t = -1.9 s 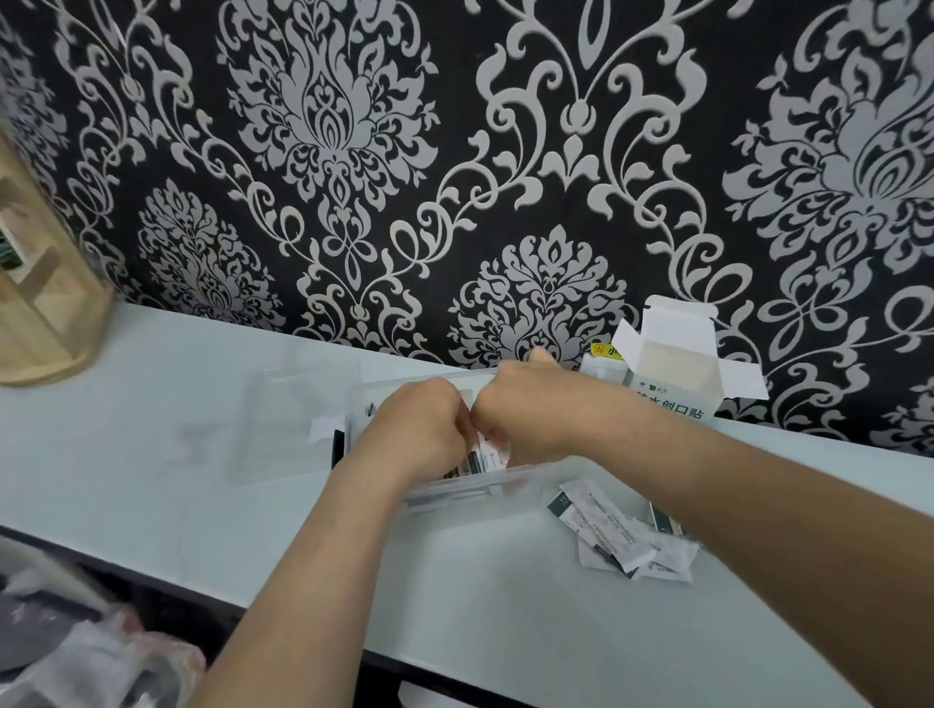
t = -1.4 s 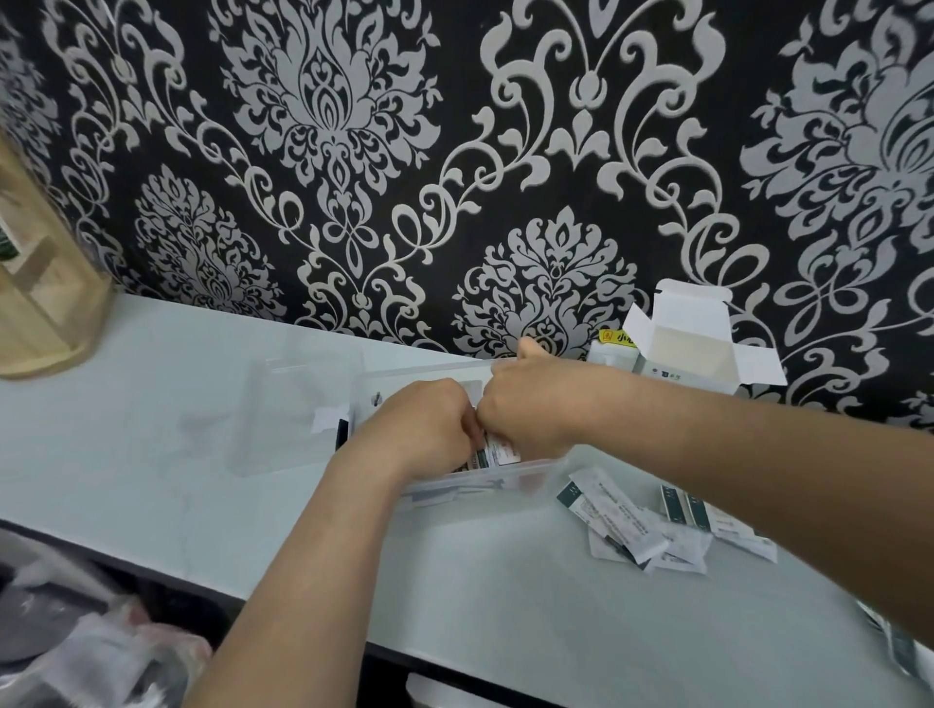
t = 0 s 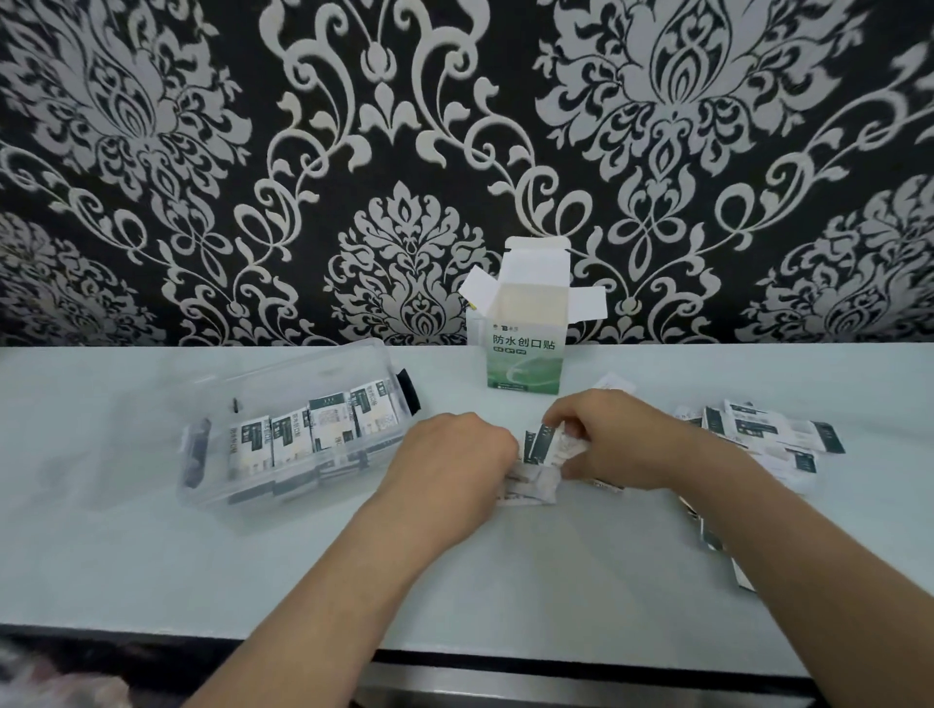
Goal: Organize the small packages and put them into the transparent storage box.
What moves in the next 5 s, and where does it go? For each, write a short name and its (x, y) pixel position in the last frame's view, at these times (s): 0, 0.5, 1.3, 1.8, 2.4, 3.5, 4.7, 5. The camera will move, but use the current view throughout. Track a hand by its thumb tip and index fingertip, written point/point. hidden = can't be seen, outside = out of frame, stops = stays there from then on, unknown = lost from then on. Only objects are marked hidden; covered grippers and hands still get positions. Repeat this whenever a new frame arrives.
stack of white and green wrapped bandages: (543, 450) (567, 396) (547, 407) (550, 387) (575, 423) (593, 411) (533, 381) (551, 383)
left hand: (485, 454)/(497, 454) (516, 394)/(516, 399) (538, 392)/(533, 375) (532, 376)/(540, 376) (547, 430)/(572, 425) (520, 479)/(524, 435) (539, 360)/(512, 279) (593, 431)/(522, 302)
right hand: (556, 464)/(539, 419) (562, 393)/(569, 381) (559, 362)/(540, 376) (555, 370)/(548, 356) (564, 377)/(554, 400) (580, 386)/(570, 403) (521, 357)/(481, 346) (517, 394)/(505, 389)

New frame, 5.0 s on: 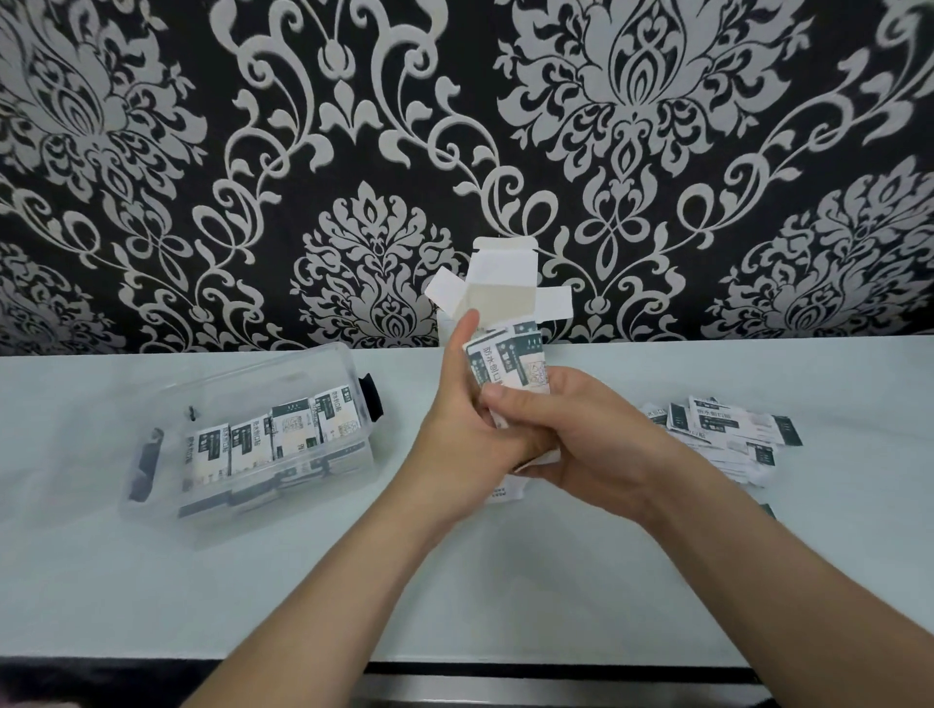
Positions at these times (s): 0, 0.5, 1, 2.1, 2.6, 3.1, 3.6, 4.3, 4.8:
stack of white and green wrapped bandages: (514, 384) (545, 409) (588, 404) (526, 424) (505, 404) (469, 400) (478, 429) (425, 421) (226, 398)
left hand: (556, 431)/(484, 303) (585, 472)/(578, 355) (552, 446)/(540, 402) (574, 499)/(572, 351) (481, 380)/(492, 344) (446, 390)/(461, 357) (529, 513)/(495, 324) (438, 465)/(435, 366) (164, 382)/(156, 351)
right hand: (478, 396)/(466, 391) (528, 436)/(531, 443) (585, 456)/(588, 427) (496, 418)/(469, 420) (512, 419)/(481, 412) (447, 446)/(490, 424) (453, 432)/(477, 406) (391, 410)/(382, 398) (210, 401)/(203, 391)

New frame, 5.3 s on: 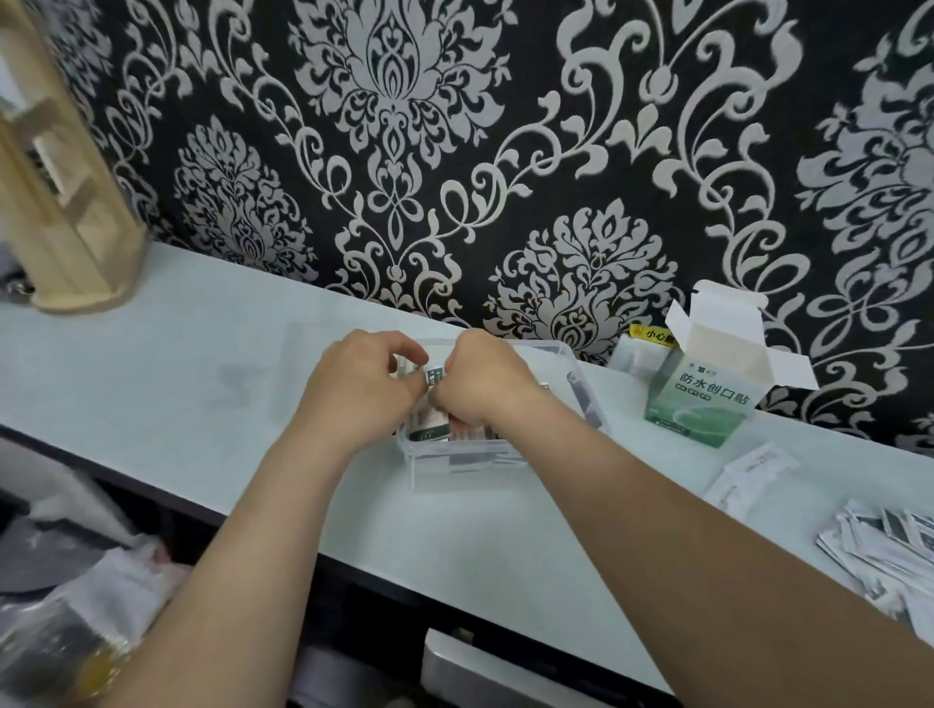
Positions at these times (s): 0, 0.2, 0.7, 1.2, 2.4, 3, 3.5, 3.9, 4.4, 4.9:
stack of white and green wrapped bandages: hidden hidden hidden hidden (811, 538) (825, 497) (807, 433) (854, 461) (823, 508) (820, 491)
loose pile of wrapped bandages: (886, 555) (886, 555) (886, 555) (915, 604) outside outside stops
left hand: (421, 367)/(431, 355) (420, 368)/(433, 360) (608, 433)/(637, 444) (828, 612)/(839, 536) (850, 614)/(823, 567) (775, 479)/(797, 456) (792, 433)/(804, 416) (808, 484)/(807, 443) (769, 484)/(757, 506) (728, 481)/(829, 465)
right hand: (447, 393)/(448, 396) (441, 392)/(455, 380) (619, 382)/(601, 389) (797, 508)/(840, 474) (827, 545)/(835, 529) (867, 514)/(844, 502) (849, 489)/(833, 476) (830, 436)/(806, 444) (806, 473)/(782, 494) (802, 454)/(770, 460)

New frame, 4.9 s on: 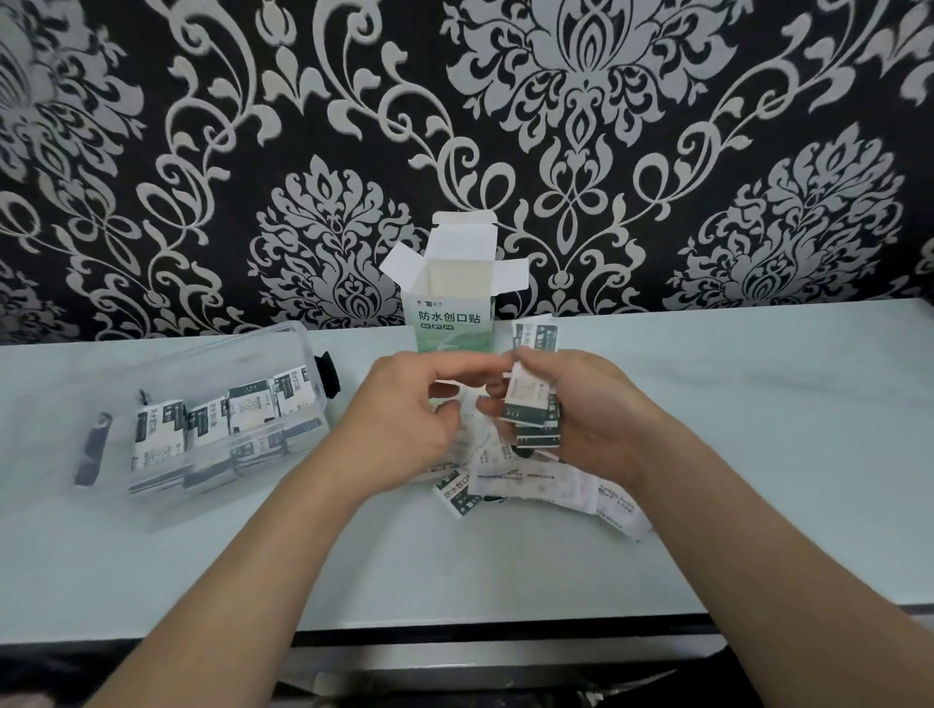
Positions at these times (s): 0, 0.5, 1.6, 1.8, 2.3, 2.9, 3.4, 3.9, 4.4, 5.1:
stack of white and green wrapped bandages: (533, 382) (542, 383) (494, 406) (483, 396) (467, 378) (458, 377) (438, 346) (459, 395) (460, 380) (433, 396)
left hand: (447, 404)/(513, 359) (447, 403)/(464, 407) (536, 476)/(523, 309) (512, 455)/(516, 325) (510, 443)/(497, 345) (433, 358)/(443, 338) (437, 332)/(437, 275) (463, 341)/(458, 323) (499, 445)/(485, 303) (459, 360)/(444, 325)
right hand: (509, 354)/(488, 369) (511, 365)/(496, 371) (464, 365)/(441, 384) (459, 390)/(437, 397) (465, 417)/(428, 392) (465, 362)/(468, 358) (457, 365)/(451, 350) (442, 386)/(453, 389) (449, 358)/(425, 367) (429, 409)/(424, 383)

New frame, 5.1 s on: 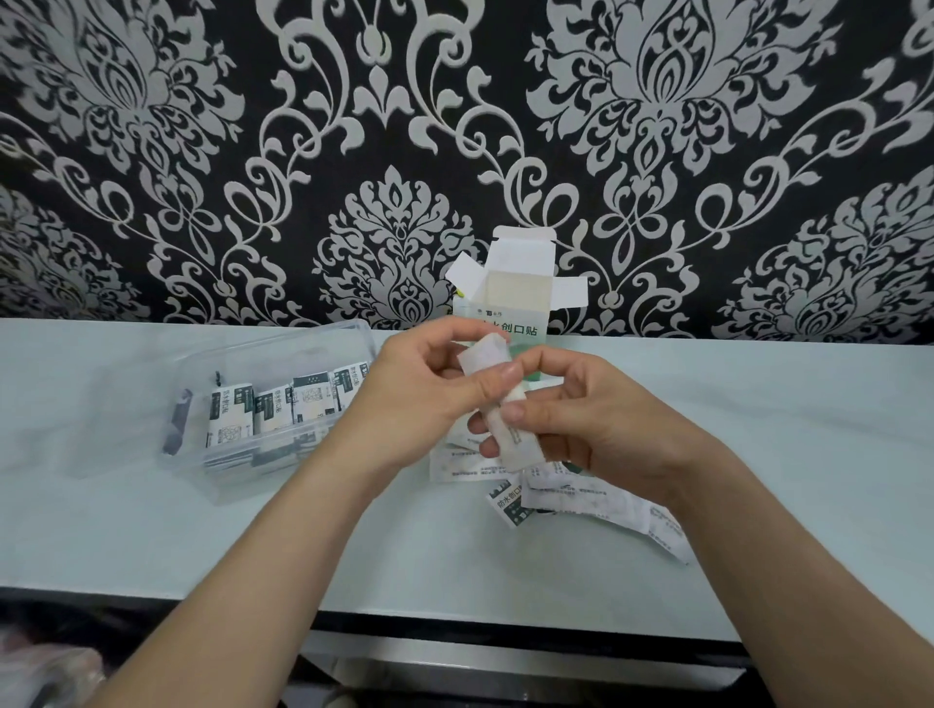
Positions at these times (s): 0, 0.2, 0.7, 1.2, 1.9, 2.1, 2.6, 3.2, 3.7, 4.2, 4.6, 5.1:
stack of white and green wrapped bandages: (502, 401) (491, 398) (491, 395) (477, 393) (384, 391) (338, 376) (267, 354) (254, 369) (257, 399) (257, 412) (263, 410) (266, 407)
left hand: (533, 369)/(515, 335) (488, 375)/(480, 320) (470, 381)/(472, 310) (468, 343)/(460, 309) (375, 326)/(400, 325) (330, 331)/(337, 306) (241, 297)/(264, 324) (227, 304)/(237, 318) (218, 395)/(241, 401) (216, 397)/(244, 399) (218, 394)/(252, 407) (266, 352)/(293, 343)
right hand: (501, 413)/(489, 389) (514, 409)/(483, 371) (519, 381)/(486, 359) (491, 382)/(460, 373) (375, 324)/(337, 377) (332, 332)/(299, 371) (251, 333)/(278, 355) (222, 379)/(257, 366) (246, 412)/(270, 386) (272, 396)/(270, 383) (291, 394)/(280, 394) (311, 335)/(317, 348)

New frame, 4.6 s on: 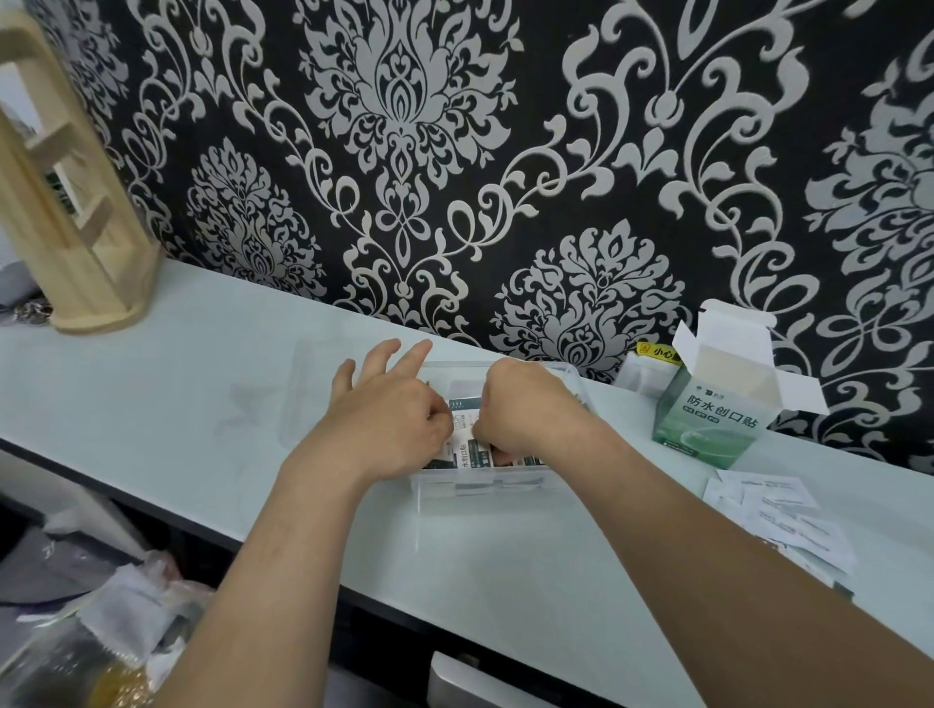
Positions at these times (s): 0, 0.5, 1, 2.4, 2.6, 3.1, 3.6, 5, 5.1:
bunch of white wrapped bandages: hidden hidden (811, 632) (768, 581) (822, 559) (829, 497) (876, 510) outside outside
left hand: (441, 408)/(456, 425) (529, 391)/(547, 386) (776, 661)/(749, 505) (714, 558)/(740, 532) (741, 549)/(724, 535) (821, 463)/(817, 497) (831, 470)/(809, 440) outside/(915, 680) outside/(892, 660)
right hand: (496, 422)/(491, 422) (565, 383)/(569, 397) (782, 569)/(763, 478) (792, 615)/(812, 604) (834, 568)/(848, 581) (836, 484)/(800, 479) (845, 490)/(806, 487) outside outside

